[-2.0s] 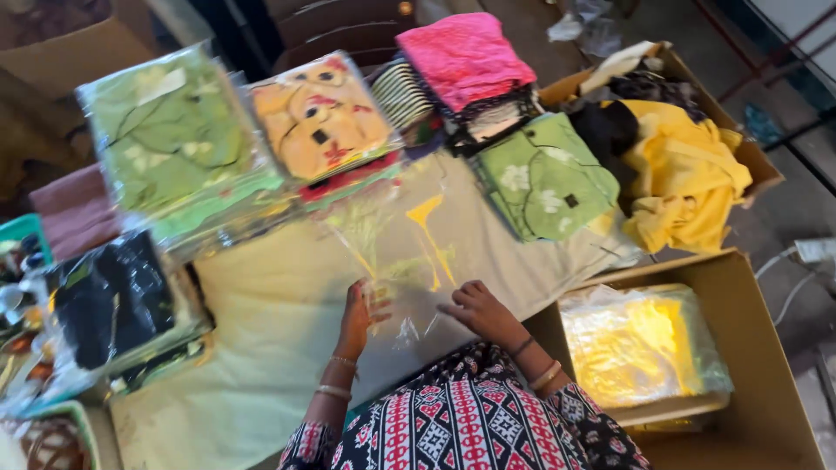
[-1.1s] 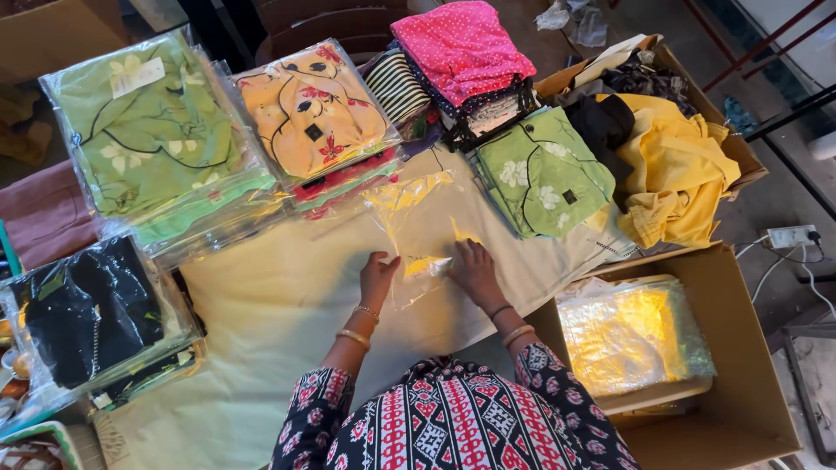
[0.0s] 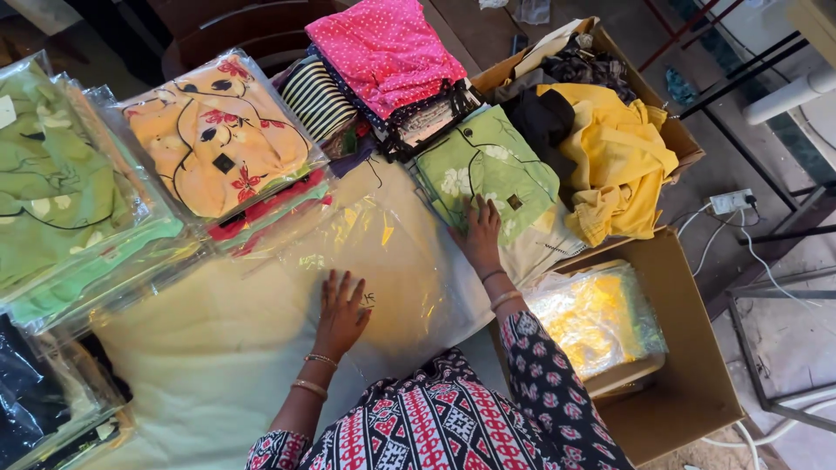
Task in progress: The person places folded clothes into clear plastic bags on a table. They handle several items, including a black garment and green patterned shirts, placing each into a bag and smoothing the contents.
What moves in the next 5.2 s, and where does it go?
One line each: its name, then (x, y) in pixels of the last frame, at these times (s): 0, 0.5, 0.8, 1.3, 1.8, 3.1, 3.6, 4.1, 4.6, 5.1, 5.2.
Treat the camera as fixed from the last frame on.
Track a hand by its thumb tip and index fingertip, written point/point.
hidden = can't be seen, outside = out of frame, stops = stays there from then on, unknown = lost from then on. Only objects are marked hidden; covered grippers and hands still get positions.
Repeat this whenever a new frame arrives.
folded green floral shirt: (490, 174) (489, 170) (491, 170) (494, 172) (496, 171) (506, 162) (501, 162) (424, 236) (381, 289) stops
left hand: (369, 311)/(362, 279) (372, 312)/(373, 297) (379, 311)/(381, 297) (380, 312)/(382, 298) (380, 312)/(382, 296) (377, 313)/(380, 293) (377, 313)/(380, 294) (363, 290)/(370, 280) (360, 302)/(337, 295) (381, 306)/(388, 280) (371, 311)/(379, 295)
right hand: (452, 228)/(464, 198) (479, 193)/(483, 186) (451, 227)/(458, 196) (480, 206)/(481, 192) (487, 191)/(489, 184) (521, 164)/(543, 146) (523, 166)/(531, 157) (455, 248)/(463, 241) (419, 281)/(432, 247) (407, 279)/(410, 247) (409, 280)/(413, 249)

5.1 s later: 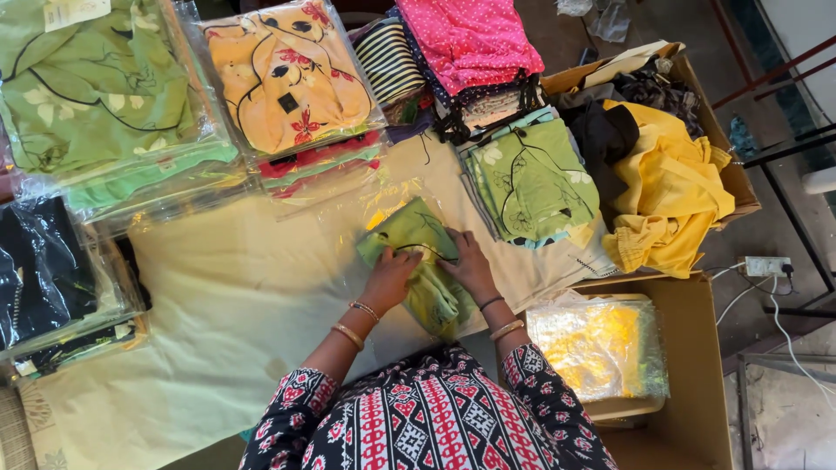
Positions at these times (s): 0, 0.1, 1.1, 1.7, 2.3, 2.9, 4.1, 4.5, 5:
clear plastic bag: (398, 244) (398, 244) (398, 244) (398, 244) (398, 244) (398, 244) (398, 244) (380, 270) (384, 246)
folded green floral shirt: (415, 264) (415, 265) (402, 281) (402, 288) (405, 265) (391, 268) (419, 273) (443, 271) (523, 302)
left hand: (407, 281)/(420, 258) (396, 284)/(408, 271) (375, 312)/(338, 294) (380, 314)/(354, 290) (367, 234)/(363, 202) (342, 266)/(331, 243) (410, 240)/(408, 230) (408, 287)/(400, 269) (423, 293)/(418, 264)
right hand: (438, 262)/(449, 231) (440, 263)/(450, 234) (430, 260)/(448, 233) (433, 276)/(441, 252) (432, 324)/(432, 322) (436, 249)/(450, 226) (405, 289)/(424, 259) (450, 265)/(458, 253) (523, 302)/(536, 287)

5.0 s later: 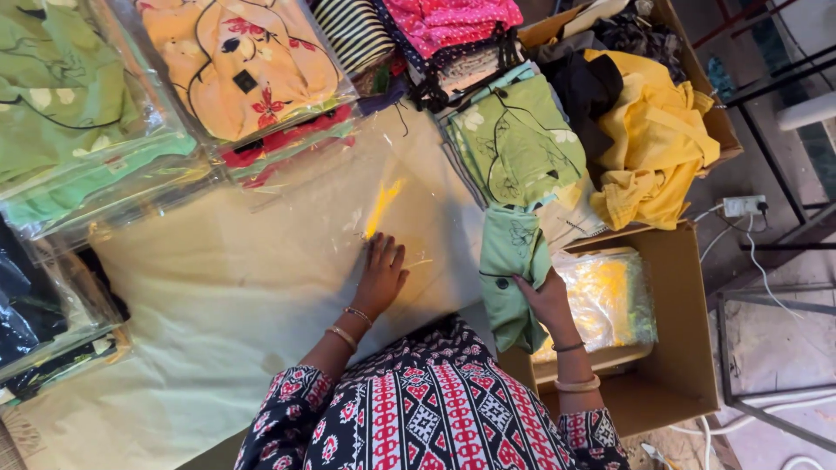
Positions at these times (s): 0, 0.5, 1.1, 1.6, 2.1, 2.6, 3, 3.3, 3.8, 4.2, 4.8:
clear plastic bag: (366, 228) (354, 204) (378, 218) (321, 238) (330, 252) (347, 215) (340, 286) (341, 290) (345, 286) (355, 279) (349, 277)
folded green floral shirt: (513, 277) (456, 274) (433, 260) (412, 247) (395, 240) (394, 238) (378, 243) (371, 255) (381, 253) (392, 246) (382, 245)
left hand: (411, 275)/(404, 246) (403, 255)/(399, 254) (422, 268)/(421, 263) (406, 279)/(407, 257) (425, 305)/(429, 296) (392, 277)/(379, 260) (413, 334)/(411, 328) (409, 339)/(408, 331) (414, 342)/(410, 332) stops
right hand: (514, 277)/(526, 261) (470, 299)/(477, 277) (438, 290)/(433, 274) (425, 280)/(417, 254) (408, 260)/(407, 236) (403, 249)/(406, 236) (385, 245)/(392, 226) (376, 255)/(400, 245) (375, 275)/(383, 259) (386, 253)/(379, 255) (347, 281)/(348, 246)

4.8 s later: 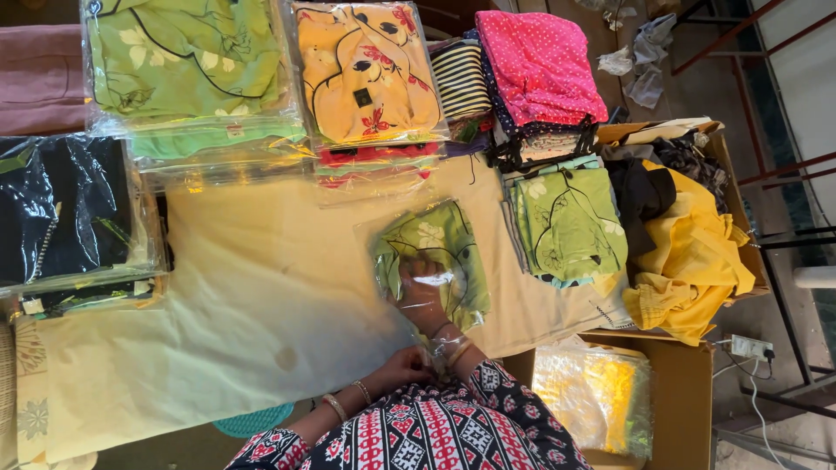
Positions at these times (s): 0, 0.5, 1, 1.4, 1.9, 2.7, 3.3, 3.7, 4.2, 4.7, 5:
left hand: (431, 375)/(430, 366) (433, 381)/(435, 372) (431, 383)/(432, 374) (428, 382)/(426, 375) (425, 383)/(423, 373) (395, 329)/(399, 337) (370, 224)/(363, 227) (365, 220)/(362, 225) (362, 219)/(360, 222) (357, 218)/(355, 220) (397, 256)/(384, 229)
right hand: (387, 292)/(400, 259) (395, 291)/(404, 262) (400, 275)/(398, 255) (390, 283)/(394, 262) (380, 279)/(379, 257) (435, 287)/(445, 257) (387, 296)/(383, 265) (393, 278)/(391, 252) (377, 269)/(374, 228) (408, 252)/(432, 215) (435, 295)/(456, 261)

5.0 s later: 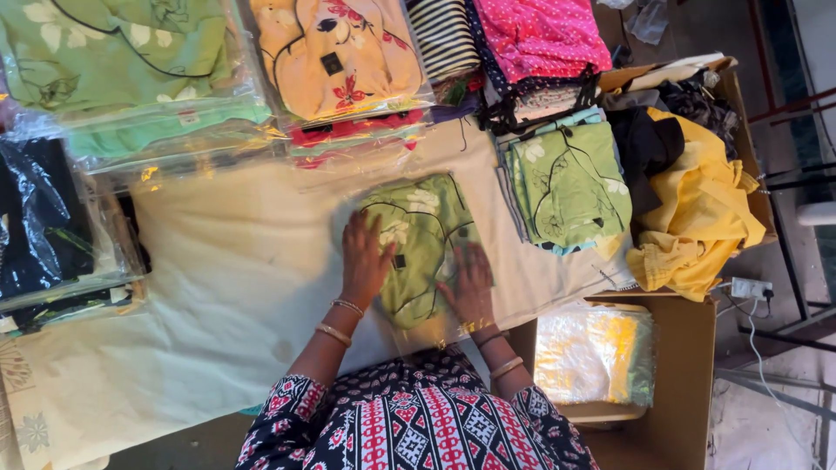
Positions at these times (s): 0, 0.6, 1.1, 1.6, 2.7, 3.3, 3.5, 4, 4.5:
left hand: (391, 242)/(375, 214) (386, 258)/(375, 224) (380, 257)/(373, 224) (385, 297)/(377, 295) (389, 304)/(386, 304) (386, 308)/(384, 309) (384, 308)/(384, 309) (384, 309)/(383, 309) (399, 285)/(388, 260)
right hand: (434, 281)/(455, 244) (443, 310)/(454, 273) (442, 323)/(455, 285) (418, 307)/(411, 289) (390, 265)/(386, 255) (379, 272)/(364, 244) (375, 268)/(367, 246) (381, 274)/(375, 247) (394, 292)/(386, 264)

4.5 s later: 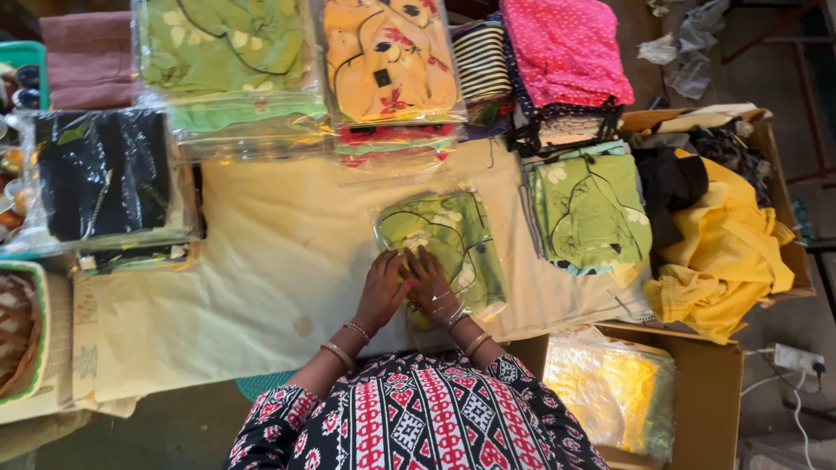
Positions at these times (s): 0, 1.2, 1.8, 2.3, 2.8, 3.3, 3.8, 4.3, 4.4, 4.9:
clear plastic bag: (439, 261) (450, 269) (459, 266) (456, 263) (453, 280) (448, 280) (457, 276) (456, 277) (454, 278) (452, 287)
folded green floral shirt: (440, 256) (450, 263) (459, 262) (455, 260) (451, 279) (446, 279) (453, 275) (448, 274) (447, 275) (444, 285)
left hand: (409, 280)/(401, 256) (429, 287)/(432, 249) (436, 246)/(436, 218) (419, 246)/(407, 235) (396, 263)/(382, 266) (406, 209)/(400, 213) (435, 244)/(431, 214) (458, 242)/(454, 214) (458, 240)/(456, 211) (430, 250)/(413, 237)
right hand: (404, 290)/(400, 262) (456, 320)/(467, 286) (514, 270)/(533, 257) (510, 263)/(517, 243) (509, 292)/(524, 266) (484, 273)/(512, 248) (503, 279)/(532, 256) (534, 335)/(550, 330) (514, 347)/(532, 339) (529, 324)/(547, 313)

